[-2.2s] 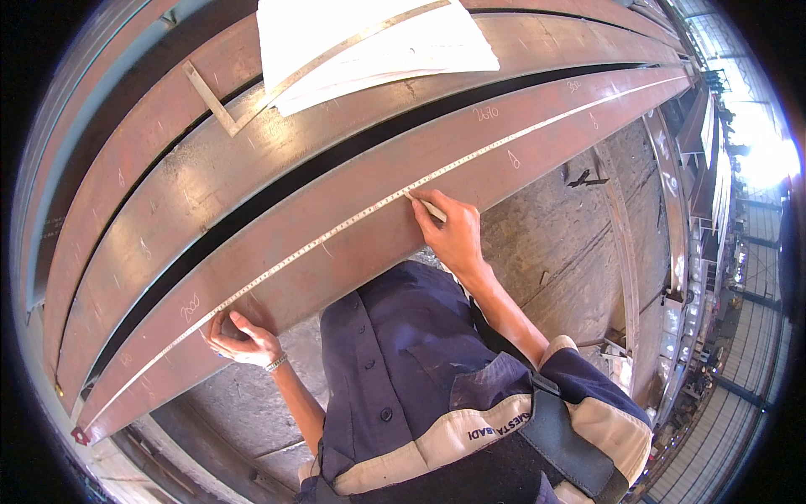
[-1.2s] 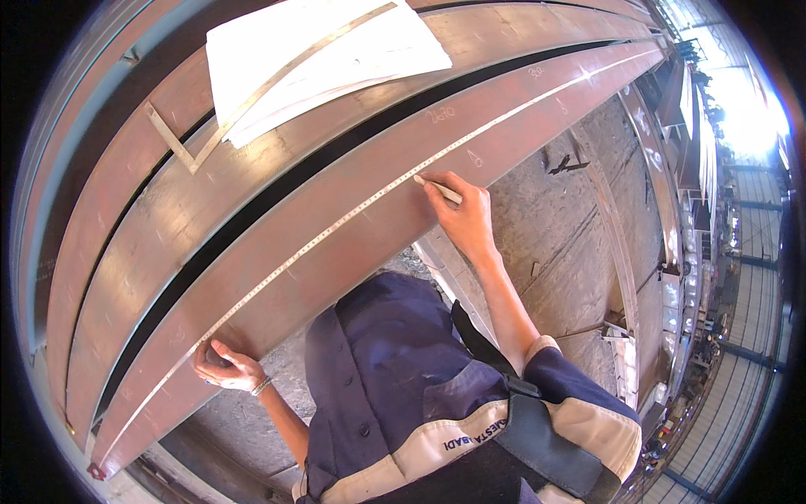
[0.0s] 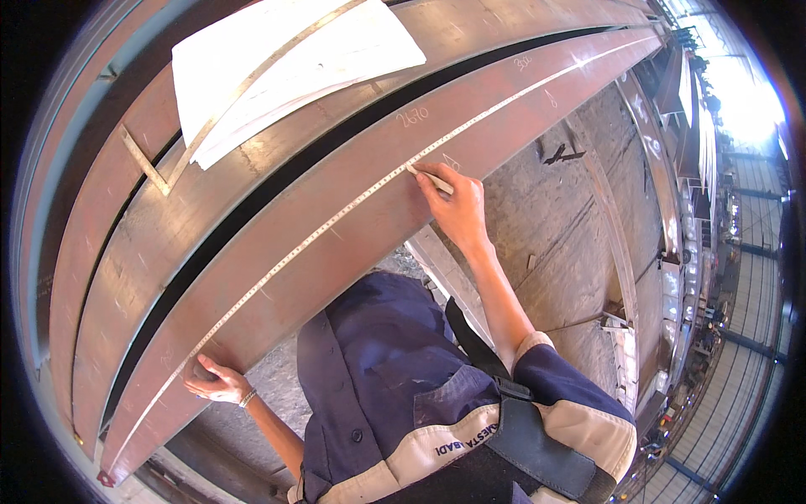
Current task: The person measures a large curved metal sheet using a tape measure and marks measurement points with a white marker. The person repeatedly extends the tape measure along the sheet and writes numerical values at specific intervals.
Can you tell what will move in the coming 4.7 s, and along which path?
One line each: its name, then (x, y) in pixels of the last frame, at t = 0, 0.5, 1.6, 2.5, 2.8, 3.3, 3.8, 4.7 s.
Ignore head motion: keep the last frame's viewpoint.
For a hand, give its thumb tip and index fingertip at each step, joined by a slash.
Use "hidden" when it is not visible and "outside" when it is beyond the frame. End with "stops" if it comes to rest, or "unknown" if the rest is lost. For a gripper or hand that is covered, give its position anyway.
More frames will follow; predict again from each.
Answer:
white chalk marker stick: (431, 179) (430, 178) (469, 166) (497, 323) (508, 301) (522, 267) (558, 193) (569, 141)
left hand: (197, 354)/(189, 361) (197, 355)/(189, 361) (193, 356)/(184, 369) (358, 376)/(358, 382) (328, 316)/(322, 319) (288, 239)/(266, 248) (274, 248)/(251, 267) (279, 243)/(253, 266)
right hand: (421, 176)/(418, 165) (420, 175)/(418, 166) (454, 165)/(452, 157) (489, 313)/(493, 308) (500, 329)/(507, 327) (516, 263)/(517, 260) (554, 191)/(551, 190) (560, 143)/(556, 137)

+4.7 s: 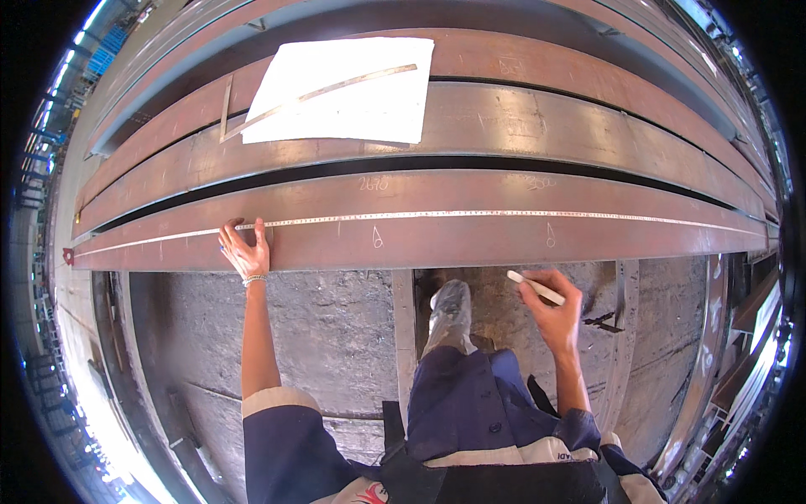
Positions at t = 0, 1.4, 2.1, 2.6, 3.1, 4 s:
white chalk marker stick: (536, 287) (445, 242) (437, 238) (437, 237) (435, 234) (432, 230)
left hand: (259, 218)/(238, 219) (253, 228)/(243, 233) stops
right hand: (522, 284)/(524, 276) (437, 237)/(440, 229) (430, 233)/(435, 226) (430, 232)/(433, 225) (426, 231)/(429, 227) (430, 249)/(425, 234)

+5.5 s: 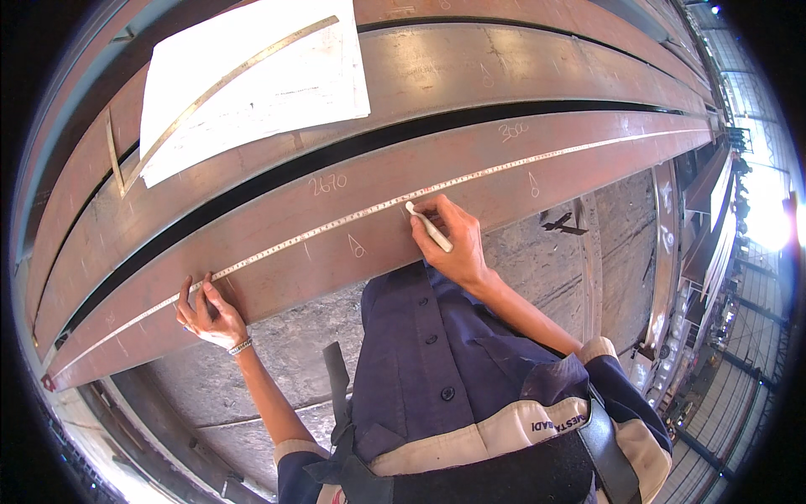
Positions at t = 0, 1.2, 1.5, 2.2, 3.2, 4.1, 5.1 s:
white chalk marker stick: (429, 227) (420, 222) (431, 239) (474, 211) (500, 194) (500, 192) (545, 205)
right hand: (415, 220)/(421, 211) (409, 216)/(415, 212) (423, 246)/(422, 236) (458, 208)/(455, 199) (491, 188)/(490, 179) (492, 186)/(489, 179) (534, 199)/(532, 192)

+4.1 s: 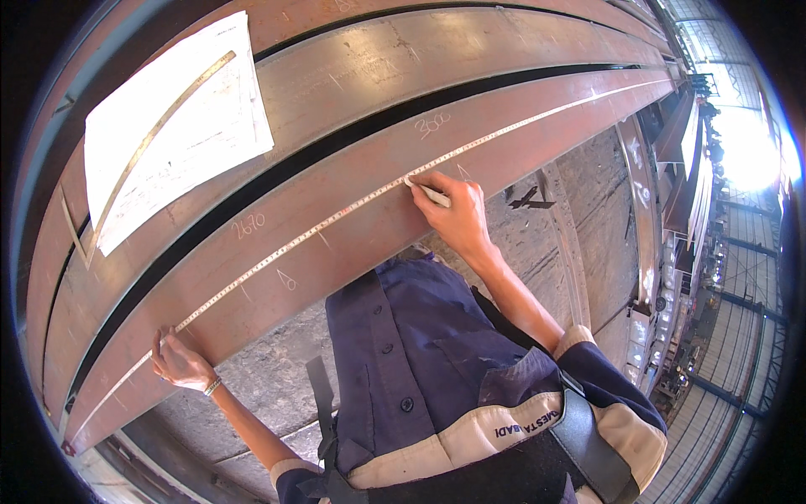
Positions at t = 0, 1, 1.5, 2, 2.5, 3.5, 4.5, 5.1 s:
white chalk marker stick: (428, 193) (481, 197) (499, 187) (498, 172) (494, 160) (491, 159) (541, 167) (570, 184)
left hand: (168, 334)/(168, 329) (166, 332)/(164, 327) (167, 329)/(158, 328) (163, 327)/(154, 332) (162, 329)/(153, 335) (161, 332)/(153, 339) (224, 307)/(211, 305) (361, 204)/(340, 201)
right hand: (418, 189)/(415, 181) (466, 194)/(465, 186) (488, 180)/(486, 172) (488, 167)/(487, 159) (484, 156)/(482, 146) (480, 156)/(477, 148) (527, 161)/(521, 159) (557, 175)/(560, 176)

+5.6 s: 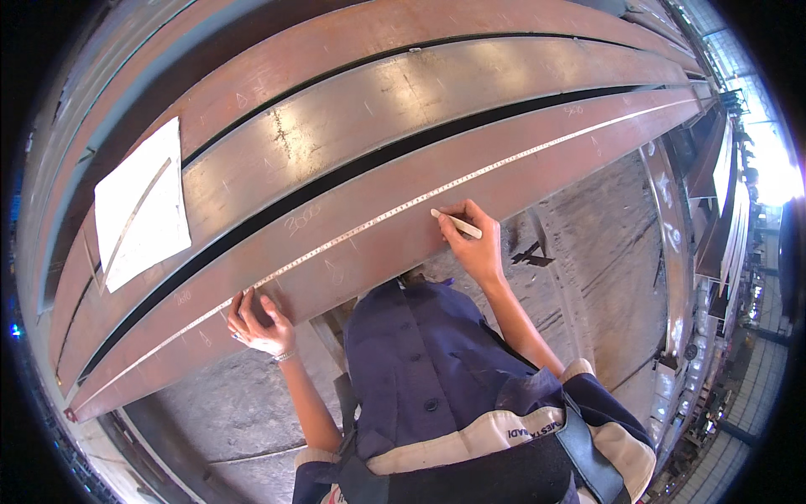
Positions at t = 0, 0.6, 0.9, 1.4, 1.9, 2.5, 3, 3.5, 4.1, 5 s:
white chalk marker stick: (457, 223) (455, 211) (454, 209) (452, 210) (476, 215) (508, 205) (521, 211) (522, 195) (519, 191) (510, 182)
left hand: (263, 293)/(249, 289) (261, 298)/(253, 294) (262, 298)/(253, 294) (262, 298)/(254, 295) (260, 297)/(253, 295) (261, 297)/(251, 295) (275, 285)/(256, 280) (392, 242)/(374, 227) (388, 242)/(375, 230) (387, 238)/(375, 226)
right hand: (441, 216)/(445, 214) (439, 207)/(445, 203) (441, 206)/(443, 199) (439, 206)/(442, 199) (464, 214)/(466, 208) (497, 188)/(489, 192) (508, 206)/(511, 201) (510, 187)/(511, 182) (509, 186)/(510, 179) (501, 177)/(499, 172)

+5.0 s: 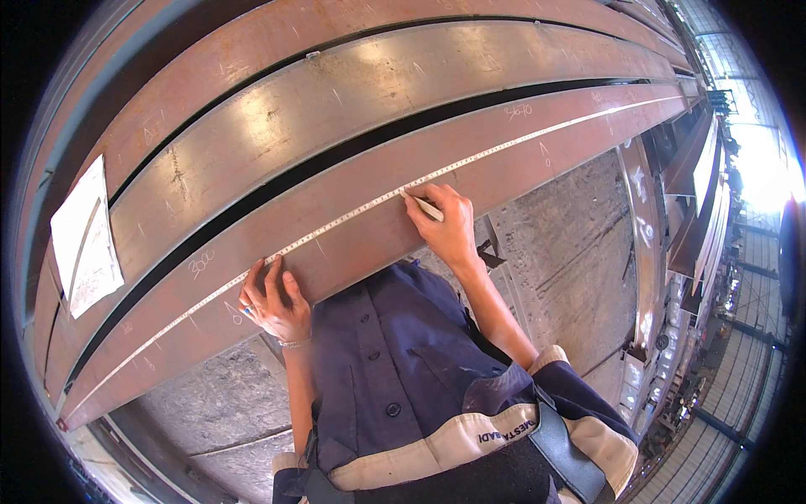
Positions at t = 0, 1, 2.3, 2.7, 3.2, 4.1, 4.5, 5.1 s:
white chalk marker stick: (423, 205) (476, 194) (497, 181) (491, 172) (490, 171) (527, 169) (496, 169) (490, 165)
left hand: (287, 272)/(276, 259) (284, 272)/(275, 258) (274, 266)/(265, 259) stops
right hand: (411, 201)/(411, 193) (459, 187)/(461, 181) (485, 175)/(484, 168) (479, 168)/(479, 160) (478, 167)/(478, 160) (515, 170)/(513, 165) (485, 163)/(484, 158) (479, 163)/(479, 158)

